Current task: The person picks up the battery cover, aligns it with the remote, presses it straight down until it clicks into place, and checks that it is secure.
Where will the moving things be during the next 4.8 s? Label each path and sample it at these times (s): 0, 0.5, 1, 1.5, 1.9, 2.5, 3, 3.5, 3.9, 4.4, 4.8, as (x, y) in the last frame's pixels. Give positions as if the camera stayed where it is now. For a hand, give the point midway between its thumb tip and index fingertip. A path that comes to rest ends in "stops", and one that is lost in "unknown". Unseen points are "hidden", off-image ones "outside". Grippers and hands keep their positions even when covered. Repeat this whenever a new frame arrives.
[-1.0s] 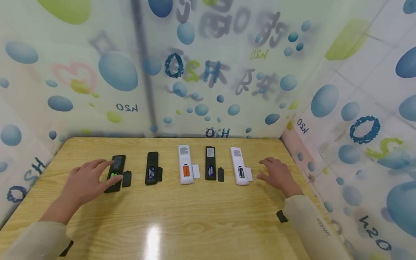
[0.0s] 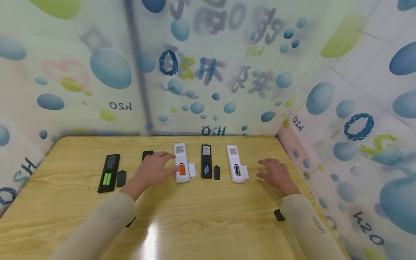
white remote control: (235, 163) (235, 163) (235, 163) (235, 163) (235, 162) (236, 162) (237, 162) (242, 161) (242, 163) (241, 163) (234, 153)
white battery cover: (245, 172) (245, 172) (245, 172) (245, 172) (245, 171) (246, 171) (249, 171) (254, 172) (256, 173) (256, 174) (252, 171)
left hand: (173, 163) (203, 163) (223, 169) (232, 173) (234, 173) (234, 172) (234, 173) (235, 170) (238, 166) (234, 164) (226, 159)
right hand: (255, 168) (260, 169) (252, 168) (244, 169) (242, 169) (242, 171) (245, 168) (250, 168) (252, 168) (252, 168) (248, 165)

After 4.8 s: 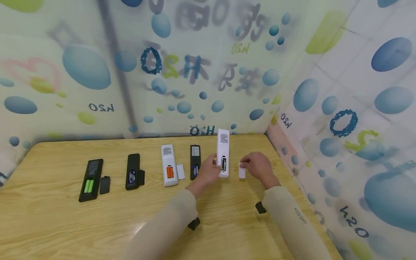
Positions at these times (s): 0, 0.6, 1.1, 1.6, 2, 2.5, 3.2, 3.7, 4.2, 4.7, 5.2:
white remote control: (223, 153) (201, 150) (179, 161) (176, 171) (176, 174) stops
white battery cover: (242, 170) (227, 170) (210, 173) (204, 176) (204, 182) (202, 184) (188, 187) (178, 189) stops
left hand: (215, 159) (195, 158) (173, 169) (170, 178) stops
right hand: (237, 164) (222, 164) (204, 167) (197, 171) (198, 175) (196, 177) (181, 179) (173, 181) stops

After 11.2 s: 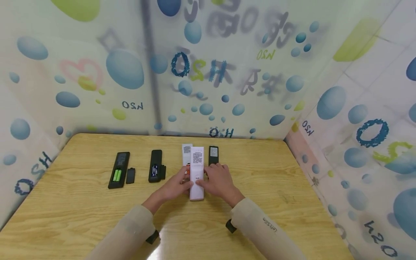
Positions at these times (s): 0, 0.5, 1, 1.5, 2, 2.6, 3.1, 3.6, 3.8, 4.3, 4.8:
white remote control: (197, 173) (202, 172) (216, 169) (228, 168) (237, 168) (240, 173) (243, 173) (245, 175) stops
white battery cover: (197, 187) (202, 185) (216, 183) (228, 180) (238, 181) (242, 185) (246, 184) stops
left hand: (190, 175) (195, 173) (209, 170) (221, 169) (230, 169) (235, 174) (238, 174) (242, 176) (241, 176) (239, 179) (233, 172)
right hand: (197, 178) (203, 176) (221, 173) (233, 171) (242, 170) (247, 171) (251, 171) (252, 172) (252, 172) (250, 172) (245, 170)

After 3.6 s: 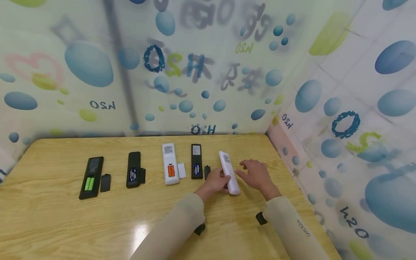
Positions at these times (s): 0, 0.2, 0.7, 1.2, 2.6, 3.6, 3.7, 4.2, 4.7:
left hand: (226, 173) (224, 174) (223, 177) (216, 170) (185, 162) (194, 165) stops
right hand: (235, 169) (235, 169) (233, 169) (229, 167) (206, 170) stops

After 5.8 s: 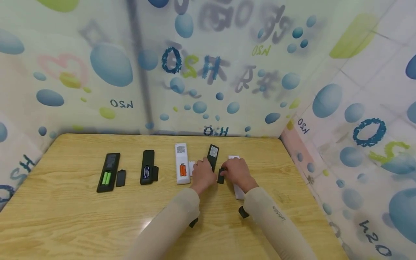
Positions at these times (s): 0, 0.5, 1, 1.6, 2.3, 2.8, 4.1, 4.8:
black remote with white label: (211, 160) (213, 162) (212, 163) (210, 160) (209, 155) (207, 158) (184, 172) (185, 174)
black battery cover: (221, 176) (221, 176) (222, 176) (222, 176) (224, 175) (223, 178) (203, 184) (196, 187)
left hand: (208, 168) (206, 165) (205, 165) (202, 164) (204, 159) (201, 161) (177, 177) (178, 178)
right hand: (218, 171) (217, 171) (218, 170) (219, 171) (220, 168) (219, 171) (198, 177) (191, 180)

